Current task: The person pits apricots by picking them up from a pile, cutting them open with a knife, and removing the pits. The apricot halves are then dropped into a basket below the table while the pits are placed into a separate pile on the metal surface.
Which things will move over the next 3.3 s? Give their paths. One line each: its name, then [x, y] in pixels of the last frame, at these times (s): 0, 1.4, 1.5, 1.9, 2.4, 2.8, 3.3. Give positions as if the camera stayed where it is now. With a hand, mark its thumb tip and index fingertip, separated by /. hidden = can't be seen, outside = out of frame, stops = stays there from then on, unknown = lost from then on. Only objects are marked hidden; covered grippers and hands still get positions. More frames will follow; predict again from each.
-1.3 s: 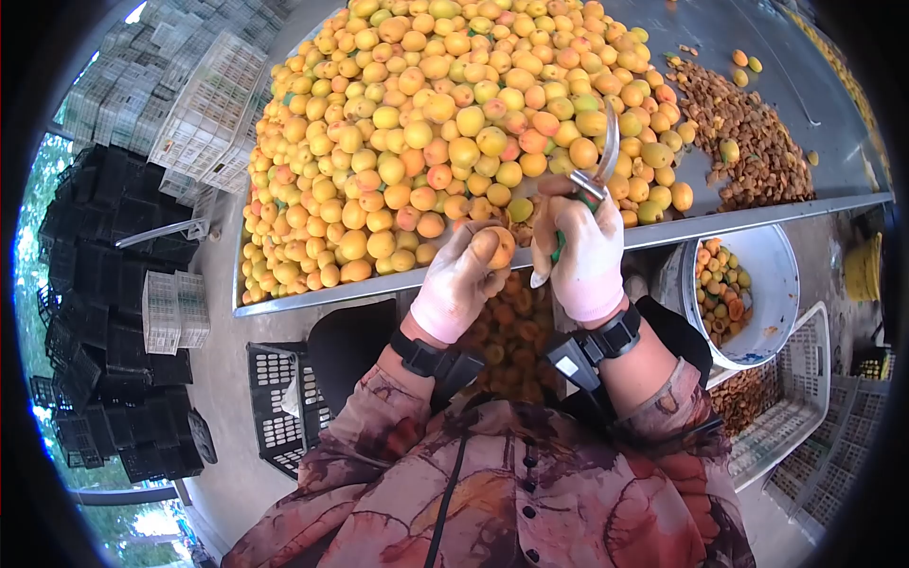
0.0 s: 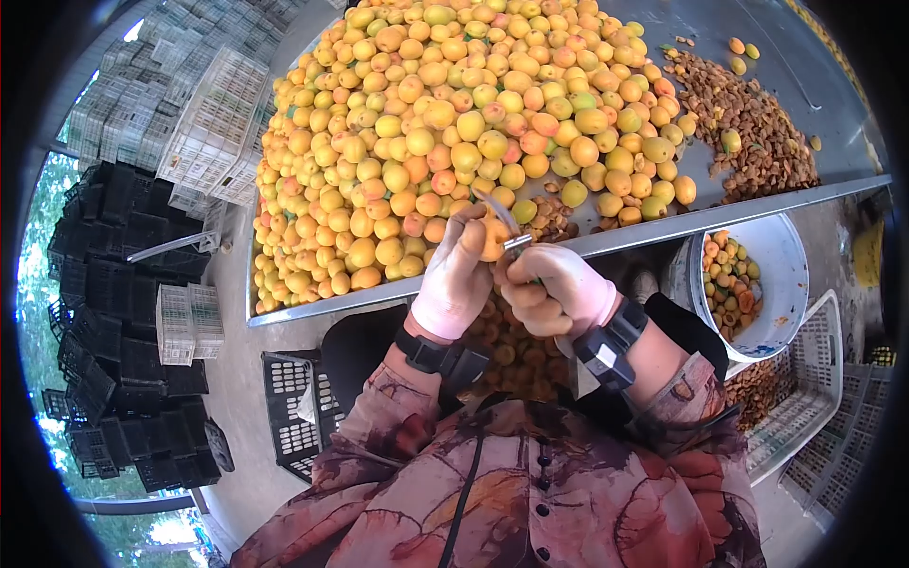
curved knife with green handle: [517, 241] [507, 252] [504, 255] [527, 220] [505, 250] [499, 249] [564, 188]
orange apricot: [491, 237] [483, 224] [463, 221] [493, 245] [485, 266] [433, 274] [490, 283]
left hand: [469, 220]/[492, 208] [463, 217]/[485, 213] [437, 210]/[465, 205] [493, 248]/[491, 231] [463, 257]/[490, 269] [406, 255]/[444, 260] [478, 252]/[507, 264]
right hand: [514, 273]/[510, 281] [506, 270]/[518, 254] [505, 273]/[517, 259] [509, 233]/[507, 238] [480, 258]/[495, 254] [471, 274]/[476, 264] [545, 179]/[537, 209]

